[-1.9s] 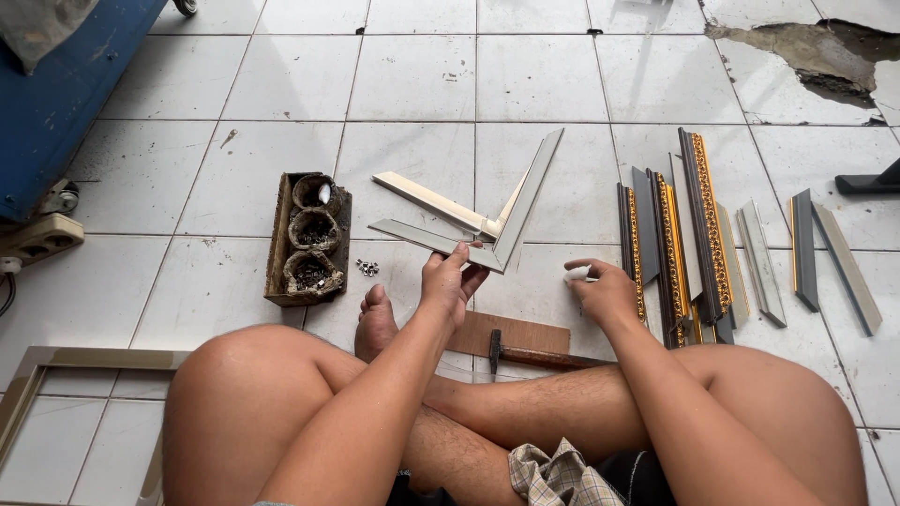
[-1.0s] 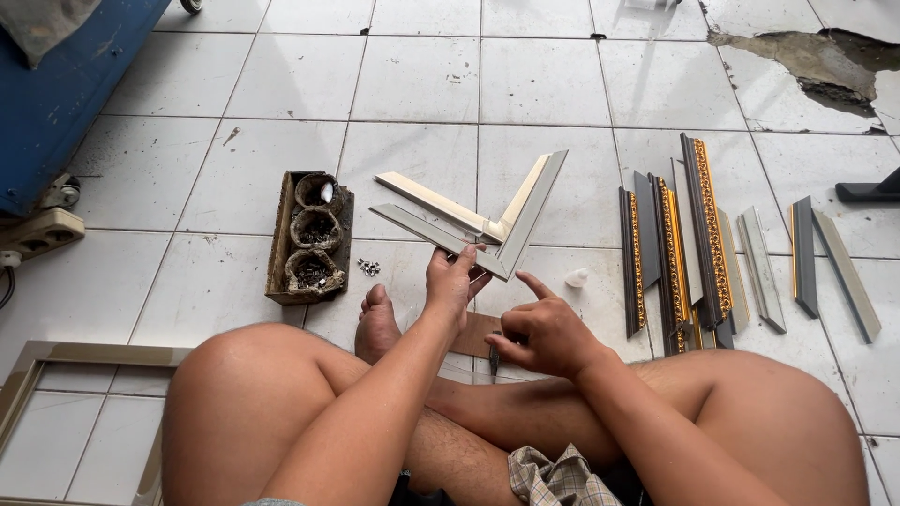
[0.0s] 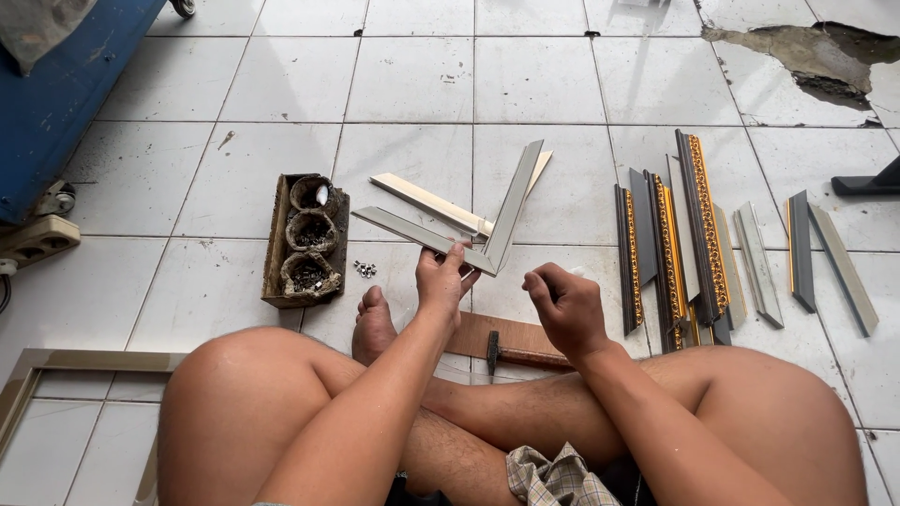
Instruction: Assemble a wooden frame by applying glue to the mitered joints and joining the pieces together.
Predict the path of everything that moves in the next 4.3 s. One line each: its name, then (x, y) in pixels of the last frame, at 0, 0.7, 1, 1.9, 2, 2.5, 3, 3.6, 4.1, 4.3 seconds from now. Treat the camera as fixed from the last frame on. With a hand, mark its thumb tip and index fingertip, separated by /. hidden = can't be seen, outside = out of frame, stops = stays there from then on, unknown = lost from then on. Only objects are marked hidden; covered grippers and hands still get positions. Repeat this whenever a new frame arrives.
L-shaped cream frame half: (508, 225) (501, 227) (516, 236) (504, 233) (507, 231) (491, 248) (479, 249) (476, 251) (509, 259) (518, 252)
left hand: (459, 246)/(451, 242) (454, 243)/(449, 242) (469, 246)/(463, 245) (494, 249)/(475, 237) (514, 261)/(497, 246) (477, 237)/(462, 242) (484, 235)/(488, 242) (465, 234)/(480, 242) (518, 258)/(510, 256) (536, 292)/(520, 267)
right hand: (530, 274)/(526, 289) (490, 314)/(509, 325) (484, 324)/(501, 329) (515, 283)/(520, 269) (517, 284)/(523, 256) (544, 260)/(538, 267) (566, 251)/(530, 262) (575, 243)/(535, 248) (525, 265)/(513, 251) (539, 256)/(520, 241)

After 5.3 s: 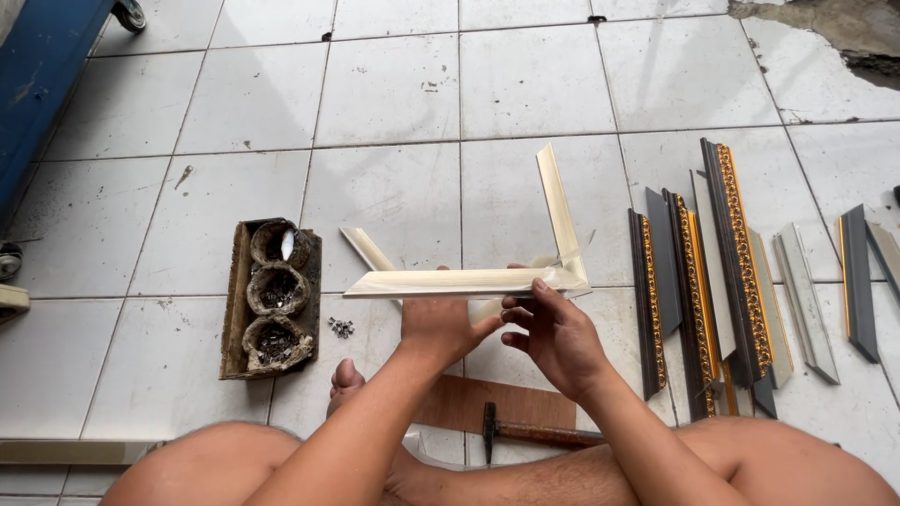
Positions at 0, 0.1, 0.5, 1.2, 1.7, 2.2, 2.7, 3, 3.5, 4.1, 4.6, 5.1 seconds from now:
L-shaped cream frame half: (503, 281) (505, 281) (496, 292) (509, 284) (525, 239) (524, 228) stops
L-shaped cream frame half: (380, 261) (380, 266) (392, 260) (381, 264) (388, 267) (384, 260) (385, 258) (390, 270) stops
left hand: (502, 309)/(458, 292) (500, 325)/(465, 312) (453, 306)/(457, 290) (482, 329)/(486, 326) (481, 313)/(472, 321) (451, 316)/(474, 298) (441, 323)/(464, 310) (496, 357)/(497, 322) (519, 342)/(505, 329) (499, 337)/(510, 317) (511, 327)/(503, 326) (507, 317)/(509, 317)
right hand: (538, 280)/(510, 292) (538, 277)/(510, 291) (545, 272)/(519, 291) (500, 317)/(489, 330) (521, 319)/(527, 306) (520, 322)/(533, 286) (511, 326)/(503, 315) (522, 312)/(501, 307) (536, 299)/(498, 311) (545, 296)/(508, 300) stops

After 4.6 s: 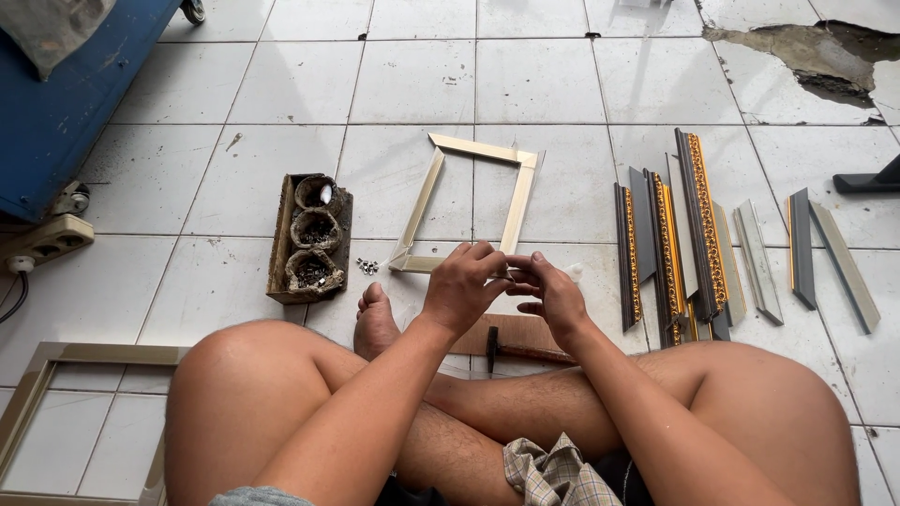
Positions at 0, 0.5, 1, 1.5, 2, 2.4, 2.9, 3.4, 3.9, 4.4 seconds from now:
left hand: (508, 277)/(501, 274) (505, 267)/(507, 267) (509, 273)/(509, 275) (484, 255)/(484, 247) (475, 259)/(479, 251) (479, 268)/(492, 269) (485, 273)/(500, 275) (471, 286)/(485, 271) (488, 288)/(505, 259) (514, 286)/(511, 267)
right hand: (537, 252)/(505, 258) (538, 250)/(508, 258) (535, 251)/(505, 259) (534, 251)/(505, 258) (503, 276)/(505, 262) (512, 274)/(513, 263) (527, 273)/(516, 257) (517, 294)/(511, 268) (522, 280)/(523, 257) (526, 270)/(517, 261)

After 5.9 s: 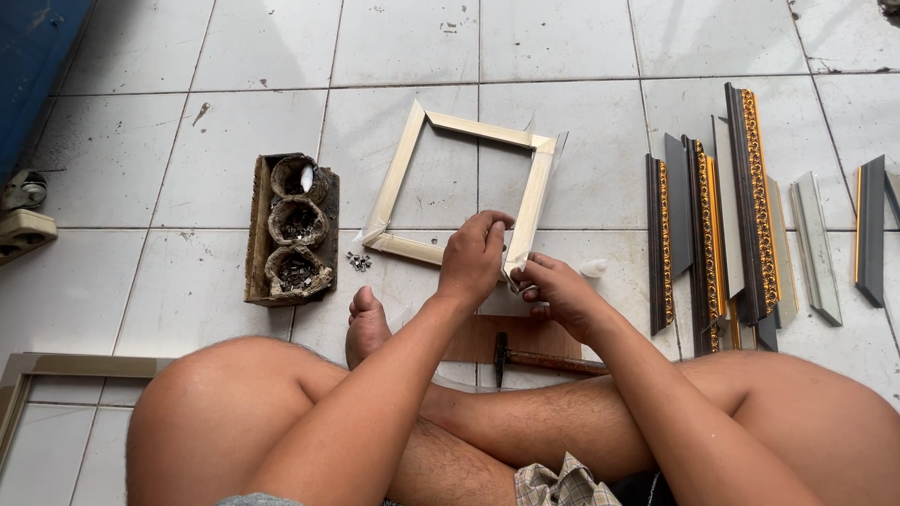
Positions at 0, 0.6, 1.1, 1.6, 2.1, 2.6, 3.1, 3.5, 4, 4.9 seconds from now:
L-shaped cream frame half: (534, 190) (541, 187) (543, 182) (541, 179) (538, 184) (539, 184) (537, 190) (541, 192) (540, 166) (542, 183)
left hand: (495, 222)/(509, 222) (519, 254)/(530, 243) (527, 253)/(530, 244) (522, 243)/(527, 240) (518, 238)/(520, 237) (538, 248)/(528, 241) (520, 249)/(512, 237) (518, 252)/(518, 237) (478, 284)/(488, 261) (497, 279)/(502, 263)
right hand: (510, 275)/(513, 278) (530, 242)/(524, 256) (537, 244)/(558, 224) (532, 253)/(537, 222) (534, 245)/(543, 229) (534, 244)/(533, 240) (541, 240)/(531, 248) (534, 235)/(545, 246) (535, 254)/(542, 250) (531, 268)/(530, 283)

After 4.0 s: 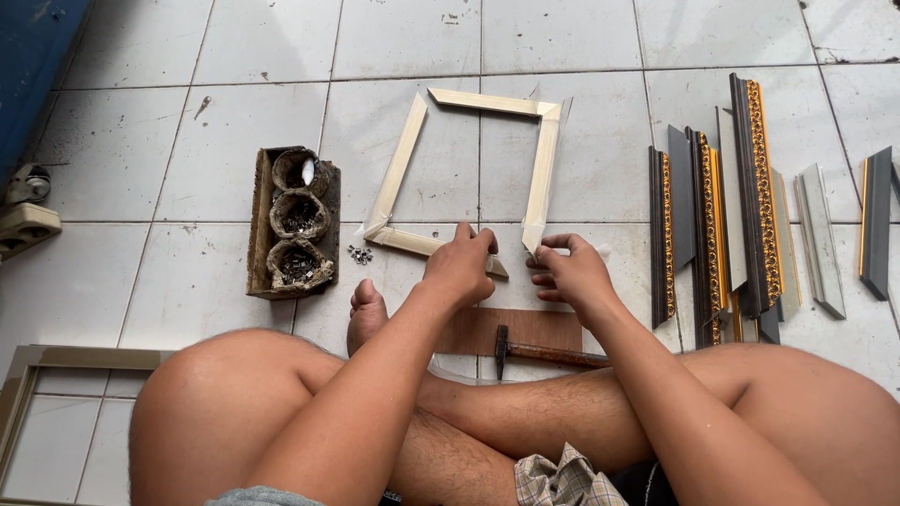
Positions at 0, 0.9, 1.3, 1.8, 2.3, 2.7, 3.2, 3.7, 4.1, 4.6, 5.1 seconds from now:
L-shaped cream frame half: (543, 160) (545, 177) (543, 178) (535, 174) stops
left hand: (480, 280)/(490, 256) (500, 274)/(504, 258) stops
right hand: (538, 249)/(545, 245) (534, 264)/(532, 278) stops

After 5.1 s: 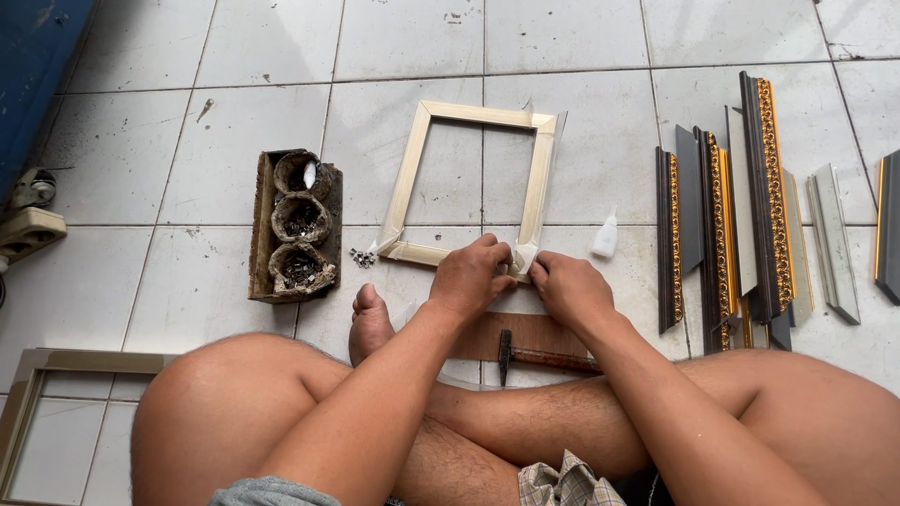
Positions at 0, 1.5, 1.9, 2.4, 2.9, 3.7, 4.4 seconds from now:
left hand: (508, 280)/(507, 266) (510, 277)/(529, 257) (514, 278)/(534, 262) stops

